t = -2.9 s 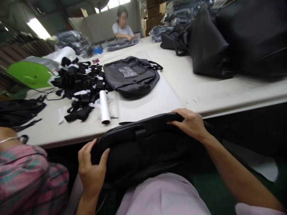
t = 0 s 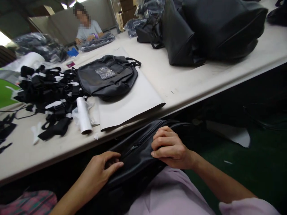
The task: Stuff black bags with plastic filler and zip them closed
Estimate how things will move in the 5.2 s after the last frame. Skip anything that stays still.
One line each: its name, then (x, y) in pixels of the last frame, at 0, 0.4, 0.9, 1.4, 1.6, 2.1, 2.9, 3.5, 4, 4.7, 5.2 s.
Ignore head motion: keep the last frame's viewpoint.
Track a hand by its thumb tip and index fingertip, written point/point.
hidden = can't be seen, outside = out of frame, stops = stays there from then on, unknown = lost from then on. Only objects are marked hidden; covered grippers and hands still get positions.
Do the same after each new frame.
black zippered bag: (135, 164) (138, 166) (139, 163) (136, 164) (138, 161) (131, 165) (134, 155) (136, 144) (139, 144) (133, 153) (133, 153)
folded black shoulder strap: (56, 129) (56, 129) (56, 129) (56, 129) (56, 129) (56, 129) (56, 129) (58, 129) (26, 116) (85, 125) (118, 143)
left hand: (124, 163)/(122, 157) (141, 145)/(132, 149) (144, 140)/(134, 146) (145, 132)/(137, 131) (143, 136)/(137, 132) (92, 174)/(87, 174) (96, 157)/(95, 149) (61, 131)/(53, 128) (25, 110)/(21, 113) (53, 156)/(58, 156) (128, 208)/(127, 170)
right hand: (154, 153)/(156, 158) (156, 151)/(158, 158) (158, 151)/(159, 159) (153, 143)/(154, 148) (157, 148)/(157, 153) (162, 148)/(162, 154) (136, 134)/(134, 130) (134, 127)/(132, 123) (136, 128)/(133, 124) (112, 165)/(104, 168) (98, 156)/(93, 144)

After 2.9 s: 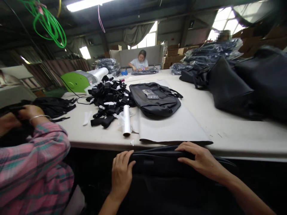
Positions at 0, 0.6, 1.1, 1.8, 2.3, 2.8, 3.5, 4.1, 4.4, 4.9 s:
black zippered bag: (166, 179) (168, 168) (172, 169) (177, 174) (177, 174) (177, 174) (177, 174) (177, 174) (177, 174) (160, 197)
folded black shoulder strap: (104, 122) (106, 119) (103, 103) (159, 127) (167, 156) (155, 198) (161, 204) (160, 202) (161, 207) (172, 163)
left hand: (132, 158)/(132, 150) (112, 122)/(107, 117) (110, 100)/(109, 101) (159, 137)/(162, 139) outside/(168, 189) (137, 176)/(144, 172) (151, 183)/(153, 184) (139, 190)/(148, 182) (143, 195)/(150, 185) outside/(127, 211)
right hand: (178, 157)/(175, 151) (174, 149)/(173, 144) (176, 150)/(174, 145) (182, 170)/(160, 170) (165, 156)/(150, 144) outside outside (145, 190)/(143, 186) (150, 193)/(154, 191) (148, 148)/(156, 151)

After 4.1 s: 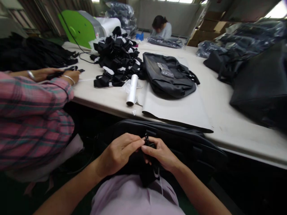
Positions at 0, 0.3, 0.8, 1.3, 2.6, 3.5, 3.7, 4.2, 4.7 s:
black zippered bag: (173, 146) (173, 146) (149, 157) (157, 169) (145, 175) (147, 177) (149, 179) (151, 179) (165, 185)
folded black shoulder strap: (149, 160) (148, 164) (183, 131) (140, 152) (126, 153) (126, 155) (127, 155) (132, 156) (144, 160)
left hand: (135, 148)/(146, 144) (139, 152)/(146, 147) (119, 165)/(121, 159) (116, 181)/(119, 178) (106, 152)/(101, 150) (106, 155)/(101, 152) (107, 155)/(100, 151) (107, 154)/(100, 151) (114, 149)/(106, 145)
right hand: (141, 149)/(137, 146) (144, 152)/(146, 152) (165, 111)/(167, 119) (120, 143)/(124, 144) (106, 144)/(103, 143) (107, 147)/(104, 146) (109, 146)/(105, 145) (110, 151)/(107, 149) (154, 182)/(150, 170)

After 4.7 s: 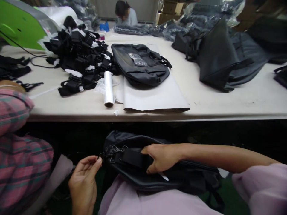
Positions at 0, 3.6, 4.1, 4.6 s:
black zippered bag: (161, 173) (141, 170) (145, 157) (153, 155)
right hand: (150, 177)/(145, 166) (145, 165)/(147, 162) (154, 155)/(158, 156) (142, 179)/(149, 182)

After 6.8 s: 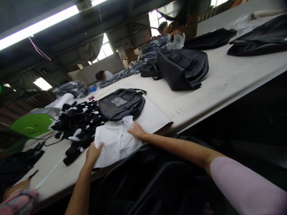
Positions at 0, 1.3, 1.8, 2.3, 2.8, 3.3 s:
white roll of plastic bags: (98, 145) (101, 140) (87, 148) (104, 151) (107, 145) (96, 156)
translucent plastic bag: (119, 140) (122, 138) (119, 140) (125, 138) (122, 149) (137, 150)
left hand: (102, 142)/(99, 143) (107, 138)/(107, 141) (90, 142)/(88, 145) (109, 142)/(109, 144) (111, 141)/(113, 140) (100, 147)/(102, 143)
right hand: (128, 131)/(128, 127) (126, 130)/(127, 129) (129, 129)/(126, 129) (130, 121)/(130, 124) (121, 146)/(124, 144) (122, 142)/(125, 143)

